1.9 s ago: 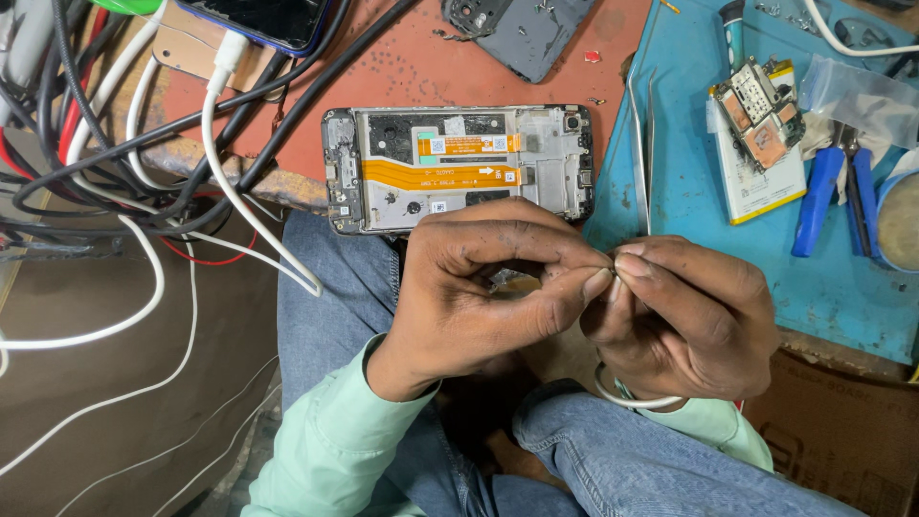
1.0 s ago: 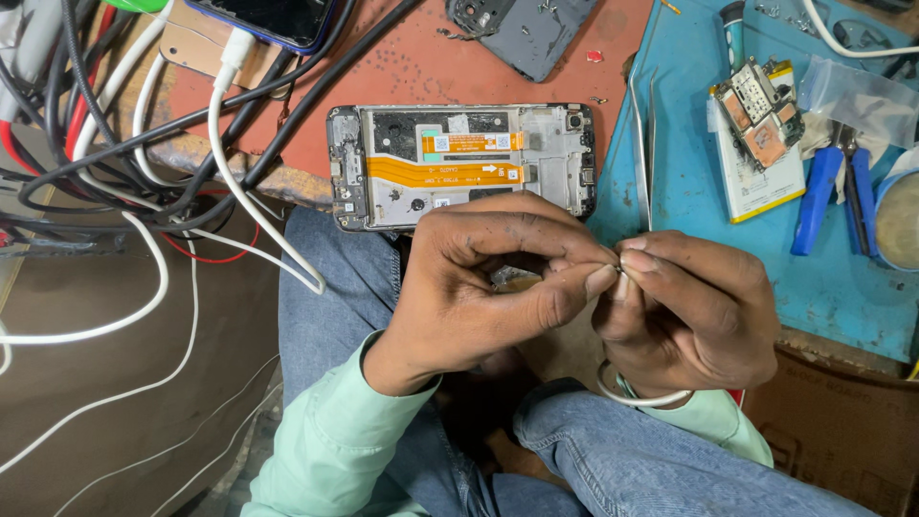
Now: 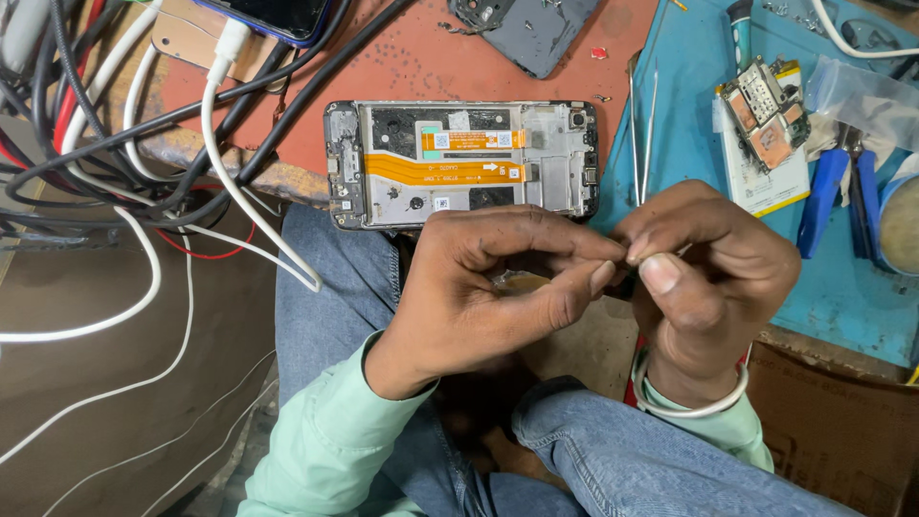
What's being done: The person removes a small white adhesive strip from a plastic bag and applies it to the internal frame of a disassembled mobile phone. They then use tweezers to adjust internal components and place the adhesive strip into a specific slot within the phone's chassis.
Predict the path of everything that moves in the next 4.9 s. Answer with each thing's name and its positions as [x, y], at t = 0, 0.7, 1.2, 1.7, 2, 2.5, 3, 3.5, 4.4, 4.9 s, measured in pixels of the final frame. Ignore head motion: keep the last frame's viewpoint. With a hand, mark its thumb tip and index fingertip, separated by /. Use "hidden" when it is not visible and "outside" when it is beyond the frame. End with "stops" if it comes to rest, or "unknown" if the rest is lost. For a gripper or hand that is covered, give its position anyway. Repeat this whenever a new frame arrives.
small thin adhesive strip: [626, 260] [627, 260] [626, 261] [625, 260] [622, 257] [604, 244] [600, 234] [596, 232] [593, 220] [596, 213]
left hand: [585, 285]/[595, 265] [595, 277]/[606, 257] [594, 275]/[606, 256] [594, 278]/[602, 256] [592, 275]/[600, 257] [583, 258]/[583, 236] [583, 244]/[575, 215] [587, 248]/[584, 212] [579, 231]/[565, 205] [569, 235]/[563, 212]
right hand: [661, 261]/[646, 248] [650, 260]/[640, 242] [649, 260]/[639, 244] [645, 262]/[635, 241] [640, 257]/[631, 241] [633, 253]/[624, 228] [608, 237]/[615, 216] [604, 239]/[610, 213] [598, 248]/[632, 218] [613, 227]/[625, 219]

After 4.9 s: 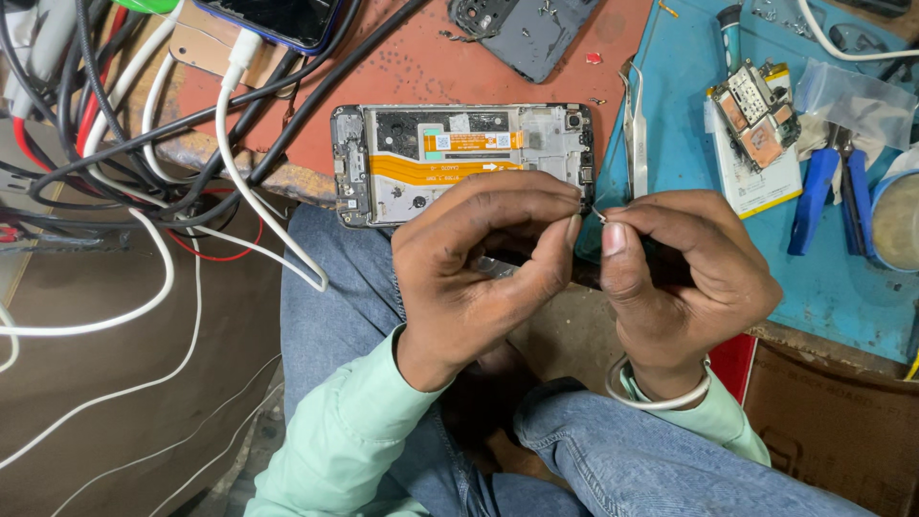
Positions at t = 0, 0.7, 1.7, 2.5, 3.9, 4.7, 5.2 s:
small thin adhesive strip: [593, 211] [573, 211] [606, 238] [596, 237] [588, 241] [591, 226] [430, 139]
left hand: [567, 232]/[561, 210] [546, 227]/[543, 202] [584, 247]/[585, 227] [578, 254]/[591, 213] [573, 255]/[571, 222] [564, 253]/[570, 231] [421, 156]/[404, 135]
right hand: [610, 225]/[621, 218] [645, 203]/[697, 166] [599, 258]/[610, 236] [601, 269]/[615, 224] [610, 250]/[617, 233] [629, 250]/[633, 203] [570, 230]/[614, 183]

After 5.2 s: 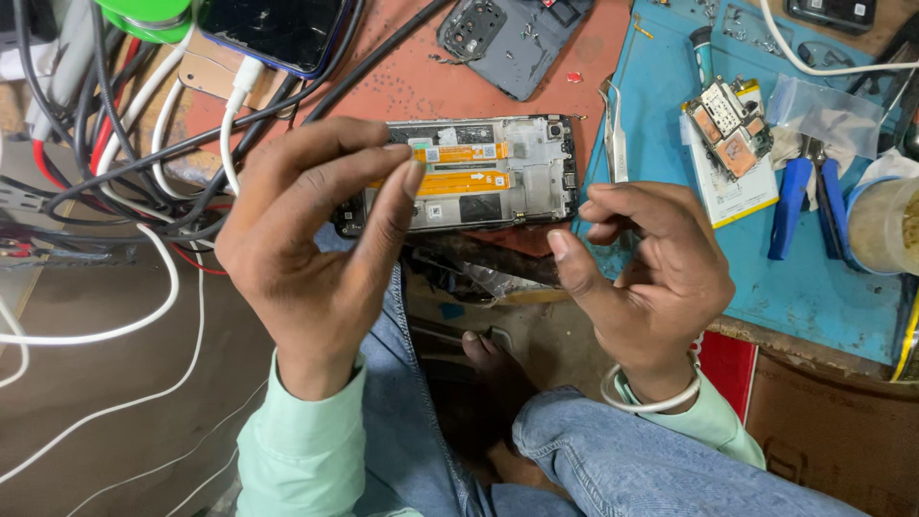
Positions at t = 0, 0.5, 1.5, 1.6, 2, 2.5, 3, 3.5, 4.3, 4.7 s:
disassembled phone frame with orange flex cables: [452, 175] [459, 187] [509, 260] [510, 256] [511, 254] [487, 124] [495, 142] [487, 173] [500, 183] [503, 185]
small thin adhesive strip: [421, 154] hidden hidden hidden hidden hidden hidden [486, 129] [505, 139] [509, 141]
left hand: [413, 169]/[396, 150] [453, 177]/[438, 159] [472, 271]/[467, 260] [473, 275]/[468, 265] [492, 279]/[485, 259] [427, 155]/[428, 128] [463, 147]/[458, 134] [479, 153]/[470, 131] [492, 155]/[480, 140] [495, 160]/[485, 148]
right hand: [558, 238]/[599, 193] [527, 234]/[543, 198] [548, 243]/[537, 197] [543, 244]/[538, 193] [547, 242]/[542, 184] [637, 143]/[700, 2] [579, 63]/[562, 26] [581, 110]/[556, 72] [555, 131]/[545, 120] [542, 137]/[546, 124]

